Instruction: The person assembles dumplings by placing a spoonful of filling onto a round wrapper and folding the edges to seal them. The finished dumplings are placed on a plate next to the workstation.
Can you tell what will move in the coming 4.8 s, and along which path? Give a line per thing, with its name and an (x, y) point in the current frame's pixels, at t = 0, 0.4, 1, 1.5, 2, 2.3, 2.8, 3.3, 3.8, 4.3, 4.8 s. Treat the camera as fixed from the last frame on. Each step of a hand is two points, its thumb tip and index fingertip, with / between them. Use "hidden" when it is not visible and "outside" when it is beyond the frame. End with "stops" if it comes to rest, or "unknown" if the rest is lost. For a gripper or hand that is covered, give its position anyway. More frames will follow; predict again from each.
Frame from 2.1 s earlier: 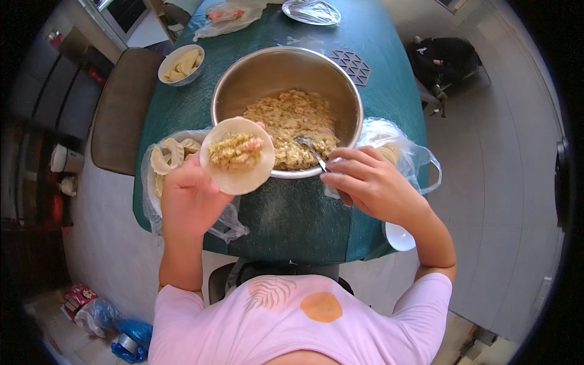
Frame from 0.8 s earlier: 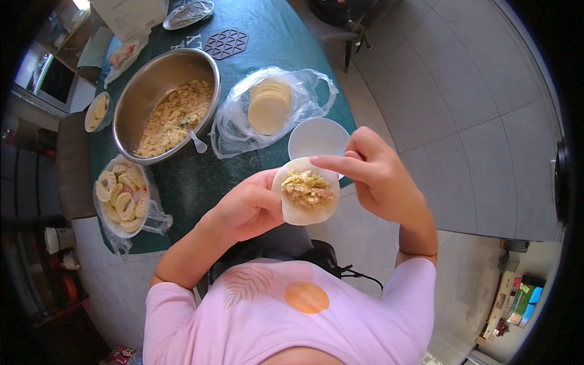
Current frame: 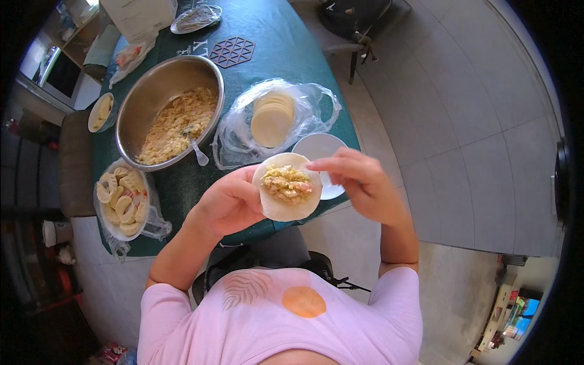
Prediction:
dumpling wrapper with filling: (287, 186) (285, 181) (284, 187) (300, 211) (276, 181) (275, 176) (272, 175) (267, 176) (264, 187) (247, 196) (215, 212)
left hand: (262, 205)/(296, 169) (259, 204)/(294, 166) (257, 202)/(290, 171) (264, 222)/(306, 193) (250, 193)/(285, 161) (255, 185)/(287, 156) (251, 179)/(281, 155) (248, 179)/(280, 156) (241, 192)/(272, 166) (226, 204)/(256, 171) (193, 224)/(232, 186)
right hand: (339, 177)/(312, 170) (342, 184)/(314, 180) (332, 172)/(313, 165) (338, 177)/(303, 174) (350, 173)/(331, 173) (323, 181)/(318, 172) (322, 171)/(324, 162) (332, 154)/(321, 157) (297, 191)/(276, 171) (272, 196)/(263, 170) (267, 129)/(246, 134)

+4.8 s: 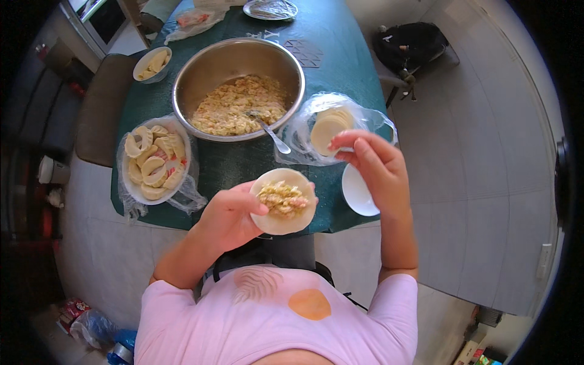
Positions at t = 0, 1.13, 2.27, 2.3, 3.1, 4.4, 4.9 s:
dumpling wrapper with filling: (283, 201) (176, 163) (202, 174) (203, 174) (209, 180) (205, 177) (211, 176)
left hand: (263, 207)/(300, 180) (153, 171)/(187, 137) (210, 161)/(214, 152) (212, 162)/(215, 152) (223, 173)/(226, 166) (217, 171)/(222, 166) (218, 175)/(225, 160)
right hand: (359, 142)/(337, 139) (212, 173)/(198, 156) (229, 174)/(234, 162) (229, 173)/(234, 162) (235, 177)/(237, 168) (235, 184)/(235, 170) (241, 179)/(238, 163)

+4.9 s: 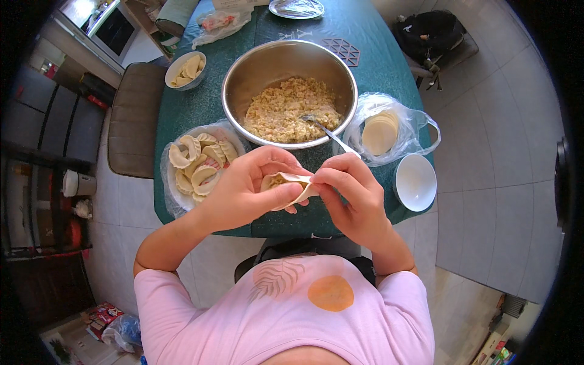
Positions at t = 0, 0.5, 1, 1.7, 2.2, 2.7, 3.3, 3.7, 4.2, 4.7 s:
dumpling wrapper with filling: (288, 188) (290, 189) (295, 192) (301, 194) (306, 196) (303, 192) (307, 183) (304, 186) (307, 192) (305, 195)
left hand: (297, 187)/(300, 171) (296, 188)/(299, 180) (292, 187)/(296, 174) (294, 189)/(296, 179) (298, 194)/(305, 177) (299, 191)/(297, 179) (296, 193)/(299, 160) (300, 198)/(289, 168) (299, 199)/(300, 172) (297, 205)/(290, 181)
right hand: (317, 188)/(318, 175) (313, 196)/(314, 183) (318, 198)/(317, 181) (323, 194)/(321, 179) (320, 199)/(317, 182) (320, 200)/(316, 187) (319, 178)/(318, 166) (315, 185)/(316, 166) (319, 184)/(315, 168) (312, 195)/(314, 173)

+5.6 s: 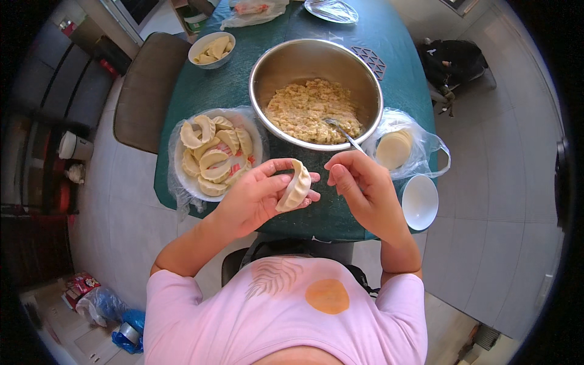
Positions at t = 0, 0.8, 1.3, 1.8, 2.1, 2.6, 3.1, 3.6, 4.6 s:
metal spoon: (347, 136) (347, 136) (347, 136) (347, 136) (347, 136) (347, 136) (347, 136) (353, 143) (349, 111)
dumpling wrapper with filling: (296, 186) (245, 173) (234, 121) (230, 119) stops
round dumpling wrapper: hidden hidden hidden hidden hidden (386, 151) (387, 155) (354, 197) (309, 204)
left hand: (285, 175)/(299, 166) (213, 198)/(211, 183) (175, 215)/(173, 207) (179, 212)/(176, 203) (189, 211)/(185, 201) (279, 212)/(280, 205) (373, 181)/(381, 193) (356, 188)/(362, 187) (305, 196)/(310, 191)
right hand: (332, 176)/(332, 167) (238, 168)/(239, 155) (230, 117)/(234, 119) (223, 117)/(223, 107) (319, 240)/(320, 240) (397, 143)/(398, 139) (399, 156)/(400, 153) (375, 181)/(371, 162) (365, 127)/(365, 123)

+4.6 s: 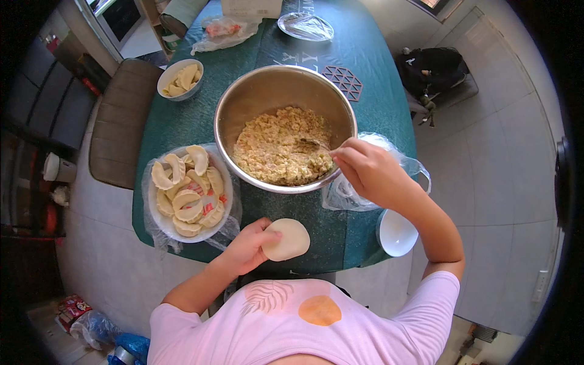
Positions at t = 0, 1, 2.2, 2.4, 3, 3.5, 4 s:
metal spoon: (321, 148) (323, 150) (304, 168) (309, 189) (327, 135) (318, 149) (342, 124)
round dumpling wrapper: (286, 239) (285, 234) (282, 169) (282, 170) (245, 164) (232, 161) (247, 158)
left hand: (280, 234)/(286, 226) (277, 229)/(291, 215) (253, 153)/(280, 143) (254, 155)/(280, 146) (215, 155)/(239, 143) (201, 153)/(224, 139) (218, 147)/(241, 137)
right hand: (338, 164)/(339, 159) (348, 148)/(342, 149) (374, 208)/(364, 194) (350, 240)/(344, 224) (347, 152)/(341, 144) (341, 149)/(338, 148) (390, 116)/(377, 119)

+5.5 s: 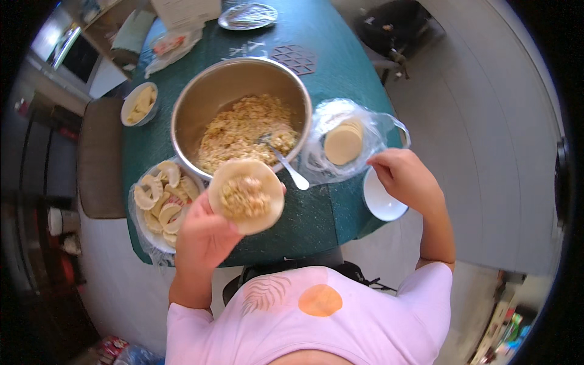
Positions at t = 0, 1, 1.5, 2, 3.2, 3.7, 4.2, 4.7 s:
round dumpling wrapper: (246, 196) (372, 231) (358, 216) (363, 215) (363, 216) (356, 222) (353, 221) (350, 225)
left hand: (235, 229)/(253, 168) (360, 251)/(381, 217) (346, 236)/(363, 200) (349, 239)/(366, 197) (357, 237)/(369, 198) (368, 229)/(363, 200) (367, 220)/(362, 205) (367, 222)/(363, 213)
right hand: (380, 167)/(369, 161) (409, 215)/(396, 210) (395, 195)/(382, 184) (408, 211)/(389, 203) (391, 222)/(391, 215) (383, 217)/(386, 213) (377, 219)/(381, 208) (374, 222)/(376, 214)

